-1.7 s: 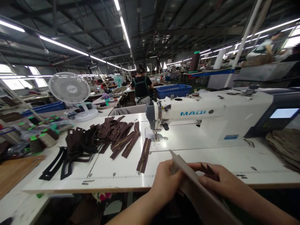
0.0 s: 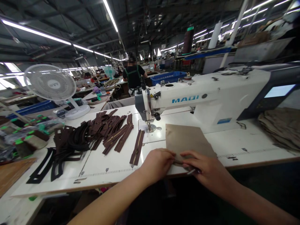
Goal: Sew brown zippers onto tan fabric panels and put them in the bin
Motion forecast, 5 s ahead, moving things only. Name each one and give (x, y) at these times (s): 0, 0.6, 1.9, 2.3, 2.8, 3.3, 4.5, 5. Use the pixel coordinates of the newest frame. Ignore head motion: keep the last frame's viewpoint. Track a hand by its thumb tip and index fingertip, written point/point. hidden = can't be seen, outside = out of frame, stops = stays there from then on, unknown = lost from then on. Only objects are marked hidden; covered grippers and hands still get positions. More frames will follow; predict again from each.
tan fabric panel: (187, 144) (190, 144) (193, 142) (191, 138) (183, 146) (177, 148) (174, 137) (177, 144)
brown zipper: (137, 148) (137, 148) (137, 148) (137, 148) (137, 158) (145, 168) (161, 153) (161, 153)
thread snips: (192, 171) (232, 163) (195, 198) (184, 156) (172, 160) (172, 154) (169, 155) (173, 157)
left hand: (172, 161)/(178, 163) (171, 159)/(170, 159) (181, 153)/(167, 136) (189, 171)/(168, 135) (137, 193)/(138, 149) (141, 159)/(146, 155) (157, 147)/(160, 140) (165, 167)/(160, 139)
right hand: (191, 167)/(180, 167) (213, 161)/(217, 166) (197, 182)/(182, 166) (177, 149)/(167, 140) (166, 154)/(161, 144) (166, 150)/(159, 144) (169, 149)/(157, 136) (169, 151)/(158, 141)

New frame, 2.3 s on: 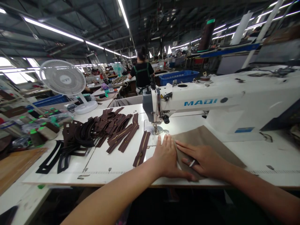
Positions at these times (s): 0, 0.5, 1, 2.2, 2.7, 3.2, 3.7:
tan fabric panel: (204, 145) (194, 153) (188, 155) (186, 145) (189, 151) (189, 152) (187, 149)
brown zipper: (142, 149) (142, 160) (149, 171) (167, 158) (168, 157) (167, 158) (167, 160)
thread snips: (193, 164) (179, 166) (179, 160) (177, 162) (180, 163) (180, 163) (173, 162)
left hand: (198, 182)/(176, 139) (139, 197)/(143, 151) (145, 162)/(150, 157) (163, 150)/(166, 143) (171, 173)/(167, 142) (170, 175)/(167, 143) (171, 176)/(166, 140)
right hand: (185, 155)/(174, 143) (172, 159)/(167, 148) (172, 155)/(165, 147) (176, 154)/(164, 139) (175, 156)/(164, 144) (175, 155)/(164, 145) (167, 162)/(161, 141)

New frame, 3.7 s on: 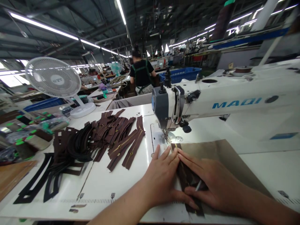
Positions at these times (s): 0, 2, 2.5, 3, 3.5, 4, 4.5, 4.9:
brown zipper: (187, 178) hidden hidden (184, 176) (184, 172) (185, 173) (184, 174) (185, 176)
brown rectangular zipper frame: hidden hidden hidden (136, 185) (146, 186) (148, 188) (146, 196) (149, 189)
thread snips: (199, 186) hidden hidden (194, 185) (195, 180) (196, 181) (195, 183) (196, 184)
left hand: (200, 209)/(184, 152) (142, 185)/(131, 162) (107, 146)/(103, 139) (134, 210)/(145, 191) outside/(149, 184) (147, 221)/(150, 185) (140, 205)/(151, 184) (148, 175)/(157, 167)

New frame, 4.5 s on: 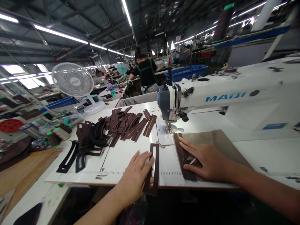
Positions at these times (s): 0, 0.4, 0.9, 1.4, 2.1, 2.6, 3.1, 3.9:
tan fabric panel: (211, 150) (211, 148) (212, 147) (213, 144) (211, 140) (208, 143) (209, 143) (207, 141)
brown zipper: (184, 157) (184, 157) (184, 159) (184, 150) (183, 146) (179, 145) (180, 144) (182, 147)
brown rectangular zipper frame: (152, 169) (155, 164) (187, 151) (185, 149) (184, 146) (181, 145) (181, 144) (184, 146)
thread snips: (192, 162) (192, 162) (192, 162) (195, 159) (195, 155) hidden hidden (193, 156)
left hand: (148, 175)/(157, 160) (153, 155)/(161, 150) (179, 140)/(180, 138) (180, 140)/(183, 140) (178, 141)/(181, 140) (174, 142)/(179, 140) (172, 141)/(179, 139) (180, 140)/(181, 140)
right hand: (186, 163)/(178, 142) (187, 163)/(178, 141) (185, 164)/(175, 147) (186, 162)/(175, 145) (190, 157)/(180, 138) (187, 148)/(177, 144) (187, 148)/(178, 143) (187, 156)/(176, 138)

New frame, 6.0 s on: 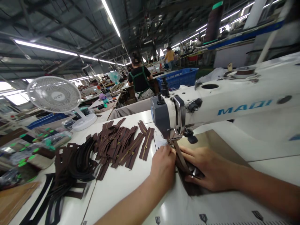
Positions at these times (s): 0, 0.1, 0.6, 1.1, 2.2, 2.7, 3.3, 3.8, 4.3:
tan fabric panel: (211, 153) (209, 151) (213, 161) (214, 161) (214, 155) (203, 142) (203, 143) (205, 141) (206, 142)
brown zipper: (182, 166) (181, 161) (181, 165) (181, 165) (180, 161) (175, 149) stops
brown rectangular zipper frame: (183, 162) (182, 159) (183, 164) (182, 164) (182, 160) (177, 149) stops
thread snips: (194, 172) (192, 167) (219, 212) (220, 218) (216, 222) (198, 184) hidden hidden hidden
left hand: (173, 157)/(176, 157) (173, 158)/(176, 156) (177, 172)/(183, 169) (182, 181)/(184, 170) (182, 174)/(185, 171) (172, 157)/(177, 156) (177, 162)/(179, 153) stops
right hand: (187, 174)/(172, 152) (185, 171)/(171, 151) (216, 201)/(189, 184) (216, 203)/(190, 189) (206, 201)/(187, 186) (191, 172)/(179, 167) (186, 147)/(185, 151) unknown

